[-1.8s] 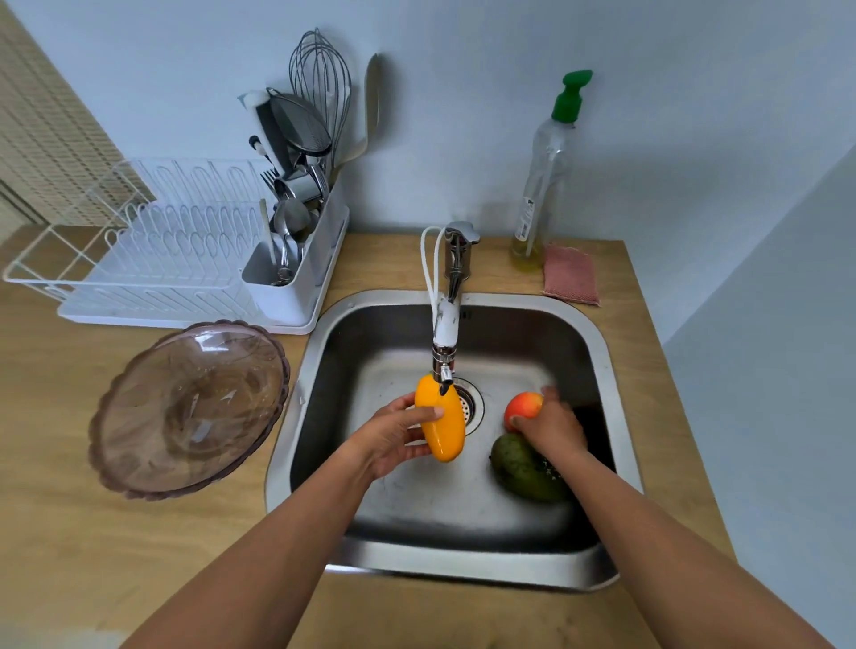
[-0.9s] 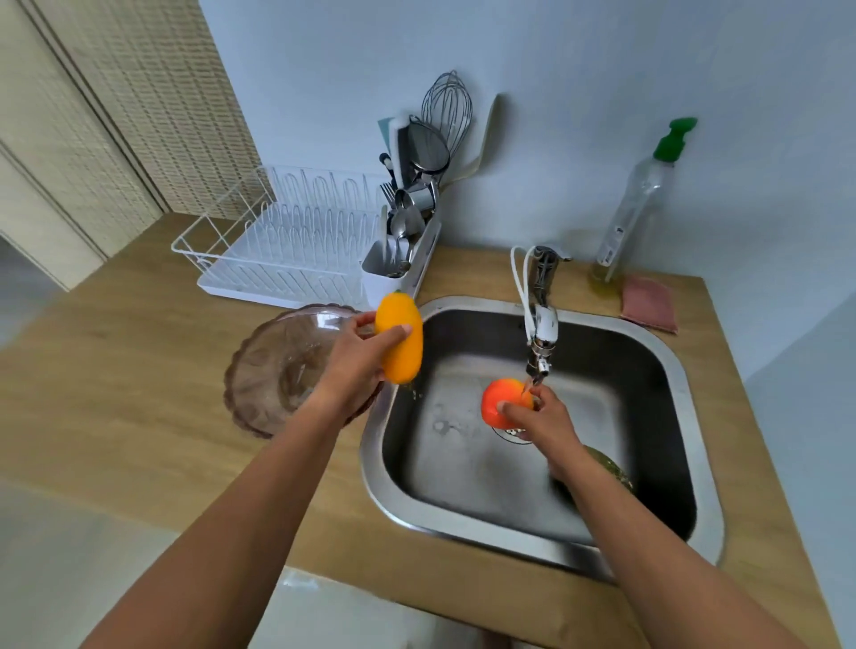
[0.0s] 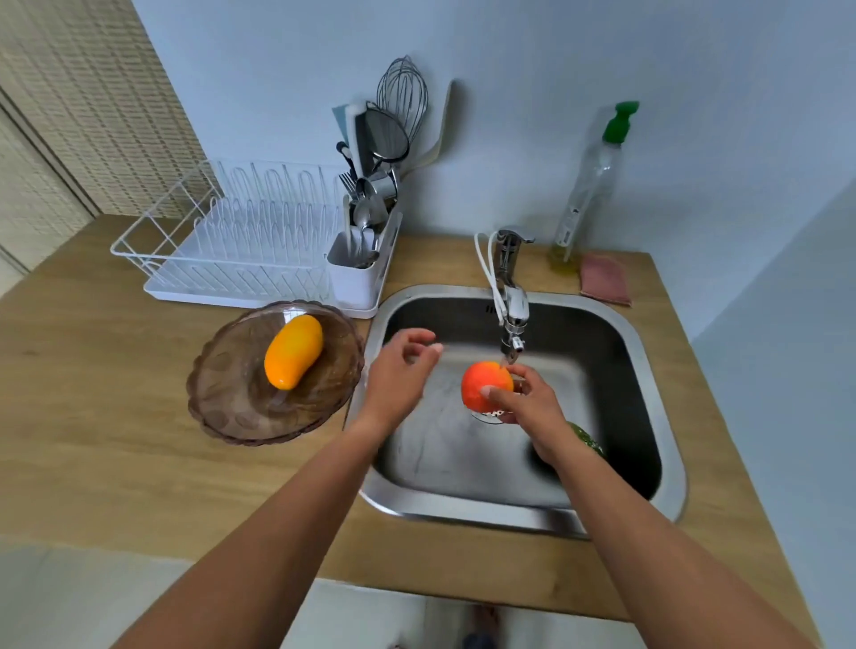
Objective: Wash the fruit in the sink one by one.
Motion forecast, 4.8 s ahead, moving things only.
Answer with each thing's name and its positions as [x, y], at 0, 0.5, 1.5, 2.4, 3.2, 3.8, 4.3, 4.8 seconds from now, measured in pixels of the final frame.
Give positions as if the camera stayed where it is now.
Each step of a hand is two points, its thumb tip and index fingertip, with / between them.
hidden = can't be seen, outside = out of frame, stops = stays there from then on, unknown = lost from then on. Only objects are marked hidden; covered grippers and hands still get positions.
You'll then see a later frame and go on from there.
left hand: [435, 345]/[429, 338] [477, 372]/[474, 383] [488, 369]/[484, 371] [486, 378]/[480, 371] [489, 358]/[485, 374] [474, 371]/[481, 365] [491, 371]/[486, 367] [485, 409]/[487, 368]
right hand: [483, 391]/[499, 368] [495, 377]/[492, 359] [505, 369]/[494, 359] [509, 369]/[503, 365] [500, 373]/[498, 363] [507, 370]/[502, 362] [510, 362]/[502, 367] [502, 379]/[501, 376]

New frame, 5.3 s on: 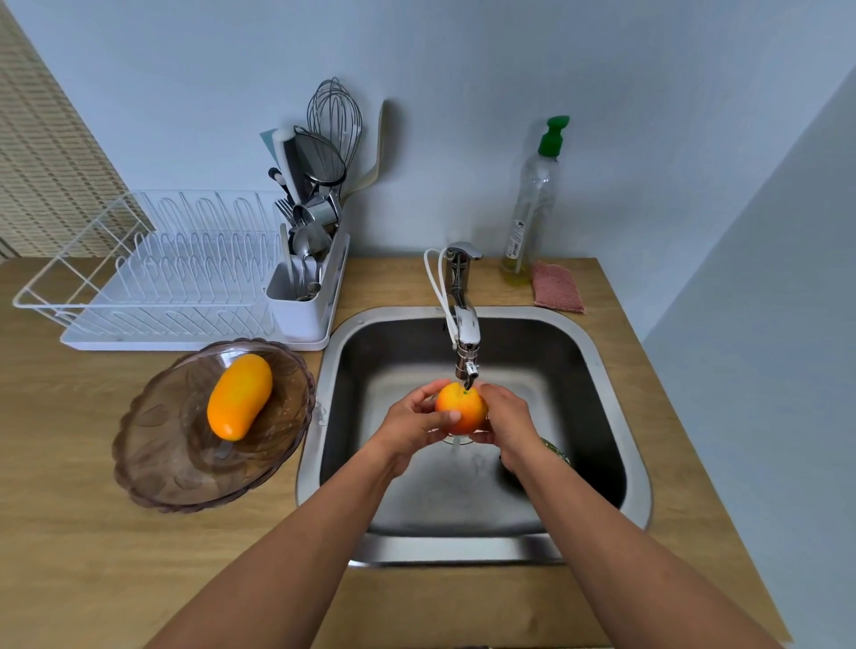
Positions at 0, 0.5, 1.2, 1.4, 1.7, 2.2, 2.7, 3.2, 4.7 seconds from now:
round red-orange fruit: [460, 407] [452, 404] [456, 402] [464, 404] [467, 408] [463, 415] [446, 406] [319, 359] [271, 402]
green mango: [535, 463] [535, 463] [535, 463] [535, 463] [535, 463] [544, 456] [514, 460] [418, 446] [450, 423]
left hand: [462, 416]/[452, 384] [428, 388]/[432, 382] [455, 390]/[449, 395] [468, 398]/[456, 401] [474, 405]/[460, 399] [467, 410]/[449, 408] [455, 403]/[439, 389] [318, 353]/[292, 337] [444, 386]/[432, 386]
right hand: [478, 387]/[470, 390] [478, 390]/[470, 385] [474, 396]/[473, 392] [491, 402]/[486, 397] [536, 438]/[552, 421] [510, 475]/[540, 451] [490, 448]/[518, 435] [436, 394]/[456, 389] [453, 381]/[452, 385]

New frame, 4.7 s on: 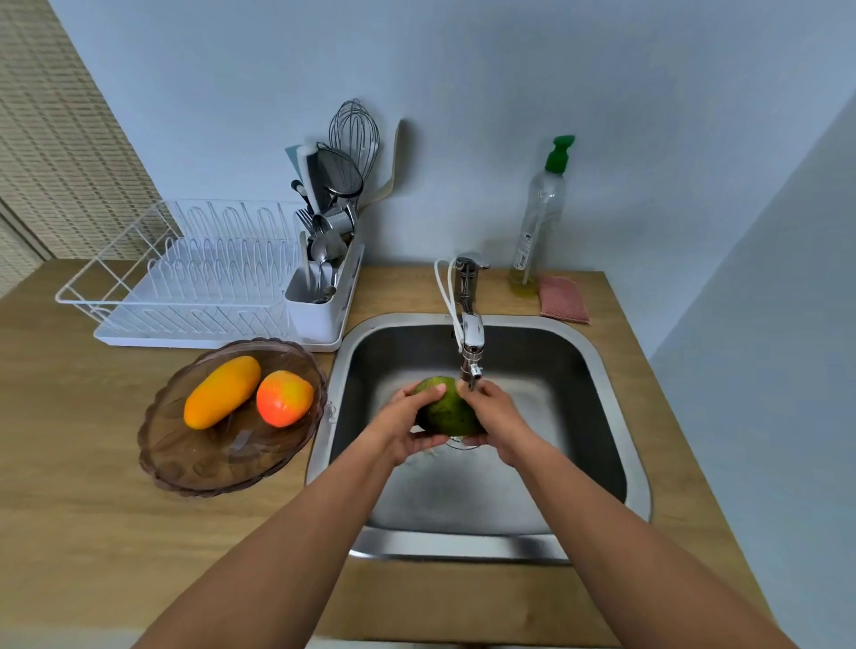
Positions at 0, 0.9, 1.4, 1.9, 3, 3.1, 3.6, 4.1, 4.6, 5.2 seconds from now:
green mango: [448, 407] [444, 403] [450, 401] [450, 394] [454, 392] [454, 392] [471, 395] [450, 386] [456, 395] [483, 396]
left hand: [450, 388]/[438, 388] [432, 380]/[444, 412] [450, 405]/[442, 375] [440, 365]/[457, 411] [419, 368]/[440, 373] [426, 370]/[444, 369] [456, 377]/[471, 394] [441, 368]/[442, 368] [453, 396]/[453, 377] [471, 384]/[472, 381]
right hand: [459, 384]/[457, 389] [478, 383]/[463, 387] [473, 376]/[470, 396] [491, 375]/[472, 375] [486, 371]/[471, 400] [476, 370]/[469, 396] [511, 375]/[490, 377] [494, 374]/[475, 392] [480, 367]/[475, 400] [507, 372]/[499, 380]

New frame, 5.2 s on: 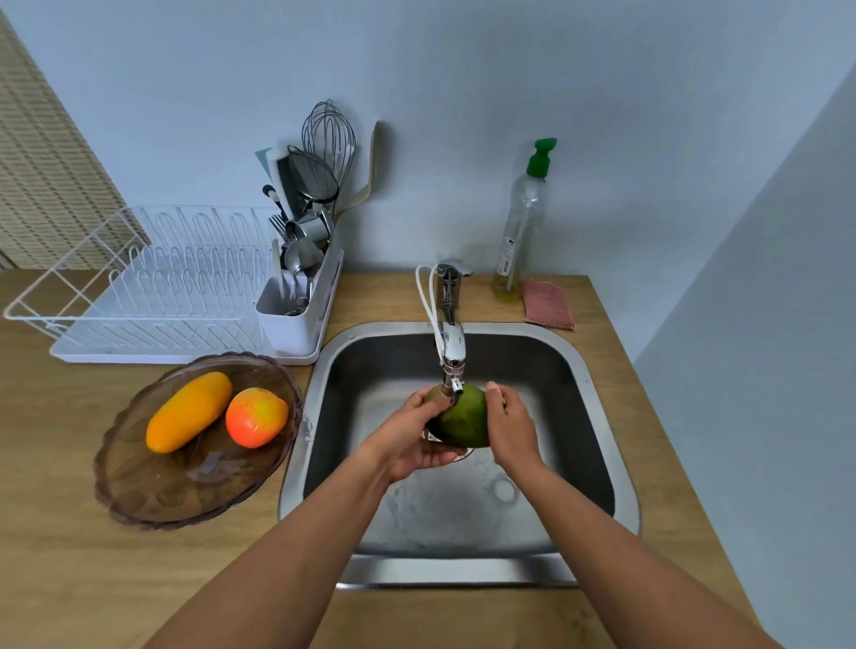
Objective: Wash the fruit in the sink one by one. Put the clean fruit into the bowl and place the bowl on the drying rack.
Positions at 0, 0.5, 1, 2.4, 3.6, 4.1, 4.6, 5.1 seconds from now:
green mango: [463, 416] [425, 417] [436, 407] [443, 403] [432, 401] [427, 403] [405, 423] [234, 427]
left hand: [453, 398]/[454, 394] [418, 390]/[430, 414] [423, 387]/[423, 393] [438, 389]/[427, 398] [422, 394]/[413, 395] [419, 398]/[408, 395] [397, 420]/[381, 397] [174, 464]/[189, 402]
right hand: [491, 384]/[482, 392] [464, 396]/[446, 400] [457, 382]/[447, 406] [459, 373]/[456, 381] [474, 310]/[464, 269] [463, 349]/[468, 359] [431, 410]/[418, 427] [230, 453]/[252, 425]

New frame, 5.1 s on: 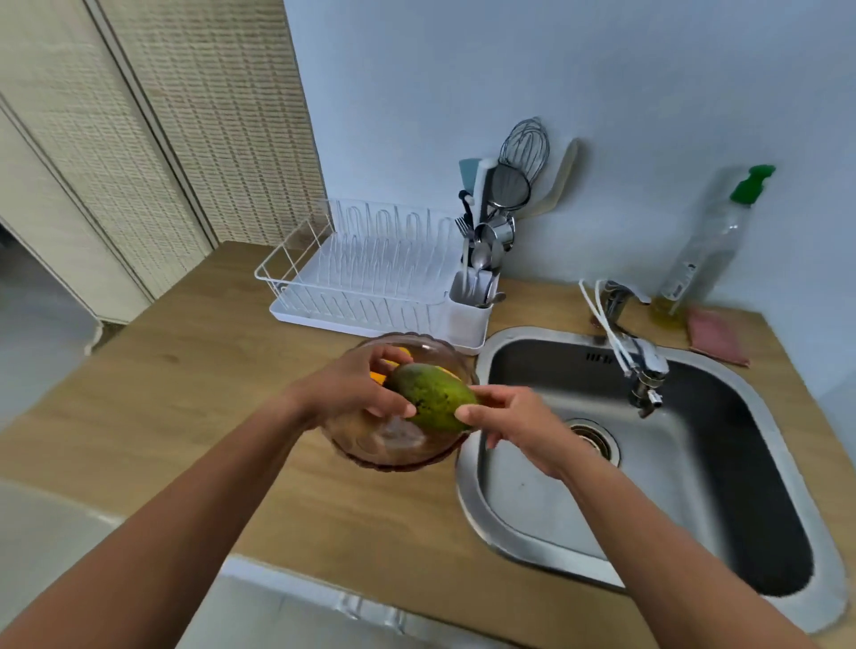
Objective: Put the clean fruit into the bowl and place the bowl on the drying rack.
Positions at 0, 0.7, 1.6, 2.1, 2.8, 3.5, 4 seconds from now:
yellow mango: [389, 364] [389, 364] [389, 364] [346, 360] [334, 216] [366, 207] [360, 202]
round red-orange fruit: [449, 373] [449, 373] [449, 373] [406, 373] [382, 224] [408, 217] [408, 216]
green mango: [432, 396] [404, 424] [402, 429] [368, 422] [348, 255] [377, 245] [371, 237]
brown glass bowl: [399, 404] [399, 404] [398, 401] [365, 392] [346, 231] [377, 222] [370, 216]
left hand: [410, 415]/[414, 366] [361, 454]/[378, 395] [326, 390]/[324, 375] [279, 387]/[289, 384] [281, 227]/[284, 231] [327, 215]/[327, 221] [315, 209]/[315, 214]
right hand: [454, 415]/[457, 396] [402, 447]/[416, 398] [467, 391]/[480, 384] [446, 382]/[435, 377] [416, 229]/[409, 237] [440, 227]/[439, 239] [429, 213]/[442, 226]

